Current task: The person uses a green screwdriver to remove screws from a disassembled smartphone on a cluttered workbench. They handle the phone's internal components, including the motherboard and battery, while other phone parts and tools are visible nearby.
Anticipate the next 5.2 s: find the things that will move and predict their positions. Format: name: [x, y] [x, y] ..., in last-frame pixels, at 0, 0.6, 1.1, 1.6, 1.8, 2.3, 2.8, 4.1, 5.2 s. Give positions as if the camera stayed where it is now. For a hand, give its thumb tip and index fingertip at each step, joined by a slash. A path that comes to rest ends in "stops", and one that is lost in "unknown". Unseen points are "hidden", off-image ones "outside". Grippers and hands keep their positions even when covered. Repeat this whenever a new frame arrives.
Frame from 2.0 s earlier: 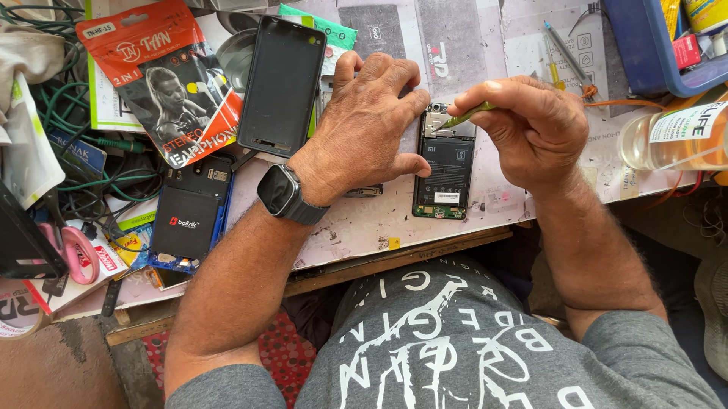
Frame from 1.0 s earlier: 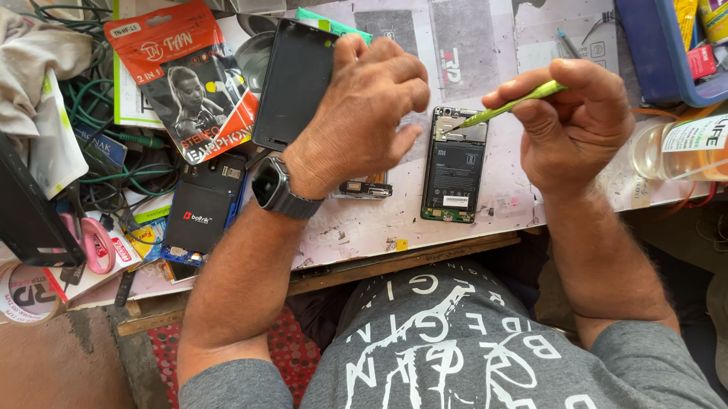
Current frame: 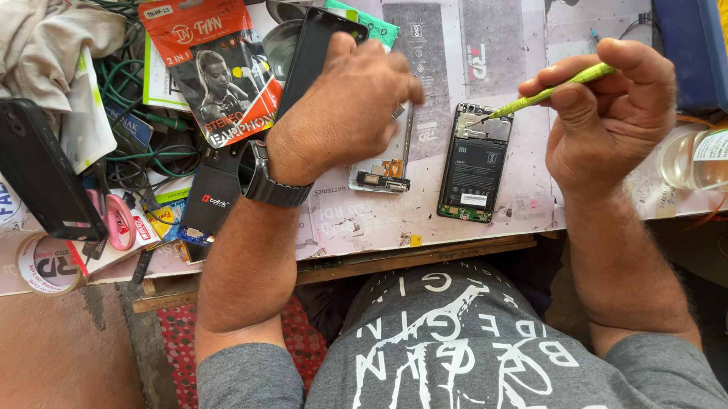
green precision screwdriver: [544, 94] [514, 107] [500, 110] [488, 121] [478, 119] [488, 116] [485, 114] [496, 109] [489, 108]
left hand: [397, 117]/[419, 102] [448, 162]/[461, 100] [447, 169]/[460, 93] [451, 170]/[458, 94] [450, 171]/[458, 95] [448, 171]/[456, 95] [448, 171]/[455, 96] [451, 173]/[451, 85] [451, 172]/[451, 88]
right hand: [560, 94]/[599, 57] [515, 111]/[556, 78] [501, 117]/[540, 84] [481, 135]/[504, 105] [485, 124]/[496, 107] [491, 121]/[499, 101] [489, 118]/[501, 93] [503, 115]/[509, 93] [492, 127]/[503, 90]

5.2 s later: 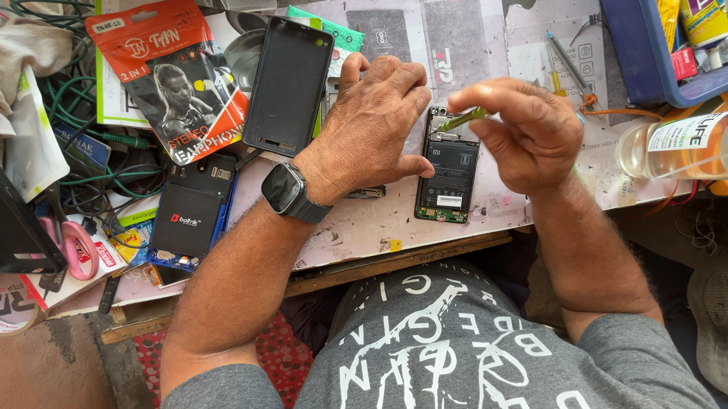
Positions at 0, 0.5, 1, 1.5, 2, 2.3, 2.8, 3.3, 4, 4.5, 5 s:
green precision screwdriver: [464, 118] [468, 120] [472, 115] [478, 111] [485, 113] [483, 114] [515, 100] [531, 101] [543, 137] [537, 133] [525, 136]
left hand: [430, 179]/[425, 97] [430, 180]/[425, 97] [431, 180]/[428, 96] [429, 150]/[437, 117] [424, 139]/[418, 136] [433, 155]/[434, 138] [376, 143]/[372, 150] [378, 137]/[375, 134] [437, 168]/[447, 127] stops
right hand: [468, 137]/[476, 101] [468, 138]/[477, 106] [476, 122]/[481, 94] [501, 114]/[511, 82] [510, 113]/[524, 78] [507, 114]/[522, 79] [535, 93]/[563, 65] [561, 100]/[593, 66] [554, 143]/[599, 117] [548, 142]/[592, 111] [530, 141]/[559, 111]

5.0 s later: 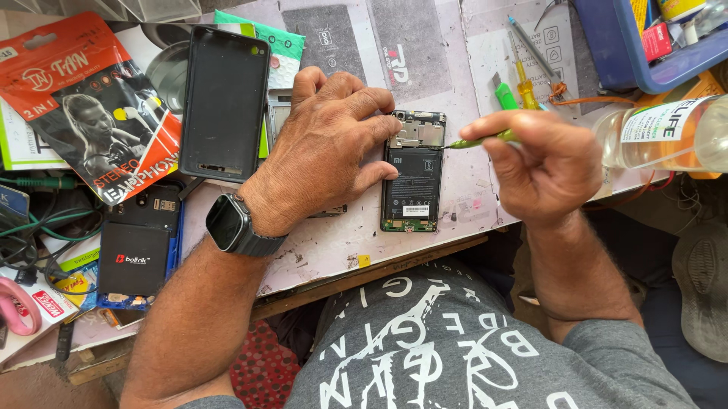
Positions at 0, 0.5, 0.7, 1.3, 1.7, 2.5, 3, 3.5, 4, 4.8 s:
green precision screwdriver: [481, 141] [464, 152] [467, 153] [511, 117] [488, 113] [458, 124] [467, 147] [482, 133] [472, 144] [429, 190]
left hand: [394, 180]/[399, 129] [393, 181]/[398, 132] [394, 180]/[397, 133] [395, 177]/[398, 128] [394, 176]/[399, 126] [392, 177]/[402, 69] stops
right hand: [487, 146]/[515, 113] [459, 161]/[489, 142] [466, 160]/[492, 144] [515, 123]/[569, 87] [485, 105]/[523, 72] [462, 125]/[502, 90] [452, 155]/[485, 120] [474, 138]/[504, 113] [463, 150]/[491, 129] [429, 201]/[420, 188]

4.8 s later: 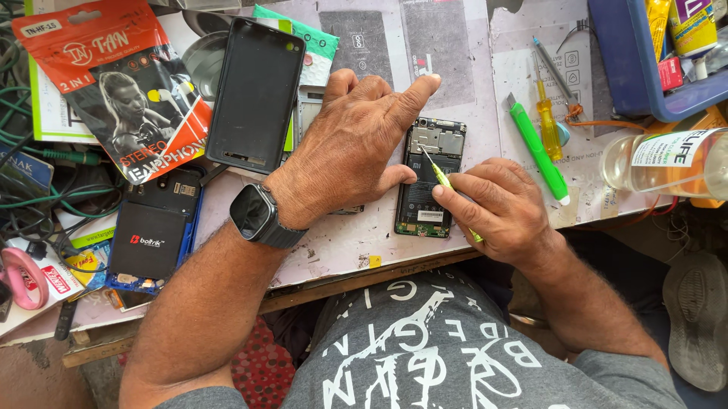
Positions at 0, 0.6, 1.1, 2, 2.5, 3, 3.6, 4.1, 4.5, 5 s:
green precision screwdriver: [449, 191] [476, 184] [453, 205] [486, 192] [518, 91] [491, 98] [459, 91] [458, 88] [435, 92] [423, 99]
left hand: [411, 180]/[432, 73] [411, 182]/[433, 76] [410, 184]/[432, 78] [412, 185]/[431, 81] [414, 179]/[403, 133] stops
right hand: [447, 202]/[442, 188] [455, 184]/[460, 172] [450, 213]/[439, 195] [465, 189]/[472, 174] [500, 97]/[546, 61] [473, 114]/[538, 47] [454, 105]/[501, 59] [453, 103]/[497, 53] [436, 114]/[456, 74] [434, 118]/[441, 90]

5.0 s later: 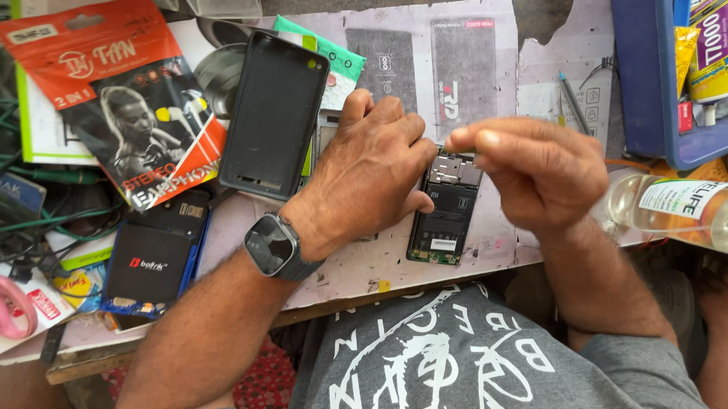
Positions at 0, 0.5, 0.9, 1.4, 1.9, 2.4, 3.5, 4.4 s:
green precision screwdriver: [457, 148] [480, 167] [476, 170] [471, 170] [479, 166] [489, 157] [491, 151] [490, 151]
left hand: [426, 207]/[423, 163] [434, 222]/[431, 168] [435, 224]/[426, 172] [434, 221]/[425, 167] [436, 218]/[430, 161] [432, 211]/[428, 158] stops
right hand: [466, 167]/[479, 143] [490, 167]/[504, 145] [478, 172]/[485, 155] [479, 169]/[485, 157] [478, 175]/[495, 155] [491, 161]/[497, 144] [488, 160]/[498, 144] [486, 165]/[498, 141]

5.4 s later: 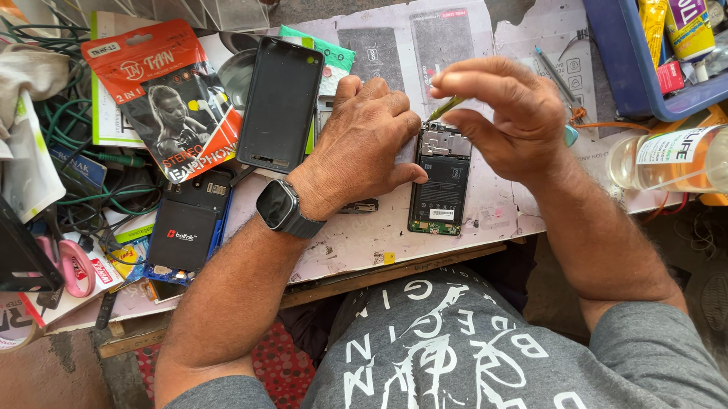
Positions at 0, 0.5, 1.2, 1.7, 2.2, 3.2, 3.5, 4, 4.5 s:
green precision screwdriver: [447, 106] [452, 102] [507, 72] [518, 103] [526, 102] [516, 92] [509, 99] [504, 94] [506, 99]
left hand: [422, 183]/[411, 136] [422, 173]/[412, 129] [365, 159]/[369, 156] [426, 161]/[423, 108] [429, 168]/[428, 106] [429, 168]/[424, 109] stops
right hand: [448, 111]/[450, 87] [462, 101]/[471, 72] [522, 67]/[550, 24] [519, 108]/[553, 63] [514, 113]/[569, 71] [510, 100]/[554, 65] [500, 110]/[530, 83] [506, 102]/[527, 72] [506, 107]/[528, 75]

